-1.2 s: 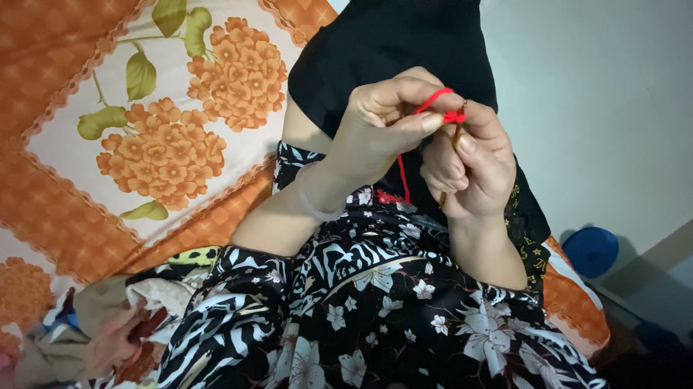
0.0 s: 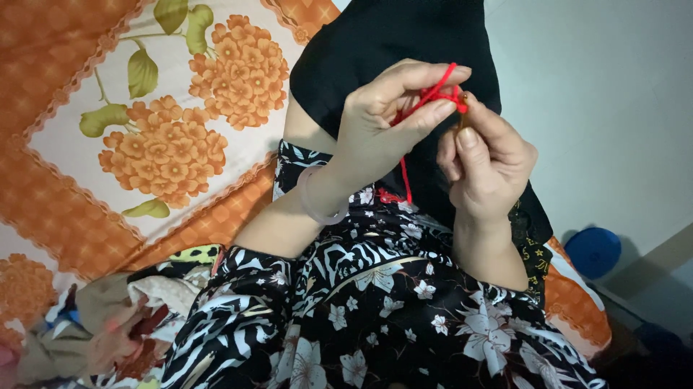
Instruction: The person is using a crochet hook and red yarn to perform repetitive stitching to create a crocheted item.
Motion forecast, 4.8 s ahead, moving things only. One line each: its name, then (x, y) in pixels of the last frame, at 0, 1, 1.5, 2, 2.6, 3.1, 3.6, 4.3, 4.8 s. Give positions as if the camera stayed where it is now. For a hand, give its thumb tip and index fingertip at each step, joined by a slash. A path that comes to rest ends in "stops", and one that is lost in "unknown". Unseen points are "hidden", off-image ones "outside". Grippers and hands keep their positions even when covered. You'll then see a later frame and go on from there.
red yarn with small crocheted piece: (453, 99) (450, 101) (448, 105) (447, 109) (443, 105) (441, 102) (445, 103) (444, 111) (442, 109)
left hand: (448, 105)/(460, 72) (444, 102)/(461, 77) (443, 103)/(464, 86) (444, 111)/(457, 83) (436, 107)/(449, 76) (436, 102)/(454, 83) (431, 104)/(459, 91) (436, 109)/(450, 88) (435, 107)/(453, 87)
right hand: (462, 131)/(468, 95) (463, 131)/(465, 99) (459, 125)/(460, 101) (458, 131)/(459, 103) (452, 132)/(457, 101) (452, 132)/(455, 99) (456, 131)/(456, 100) (457, 138)/(455, 111) (456, 136)/(455, 108)

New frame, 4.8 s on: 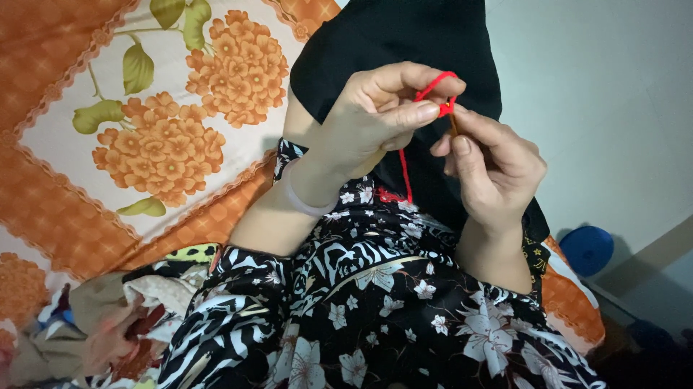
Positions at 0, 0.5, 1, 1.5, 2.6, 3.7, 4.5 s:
brown crochet hook: (454, 125) (453, 124) (457, 121) (457, 125) (459, 108) (446, 109) (458, 94)
red yarn with small crocheted piece: (444, 108) (446, 108) (447, 97) (466, 103) (449, 98) (436, 103) (448, 93)
left hand: (437, 105)/(455, 86) (438, 109)/(455, 80) (438, 98)/(456, 70) (442, 104)/(475, 90) (443, 103)/(453, 76) (432, 101)/(444, 70) (448, 89)/(465, 56)
right hand: (457, 135)/(456, 107) (457, 134)/(458, 107) (457, 133)/(462, 101) (463, 133)/(456, 103) (463, 124)/(467, 102) (468, 126)/(453, 108) (495, 123)/(463, 97)

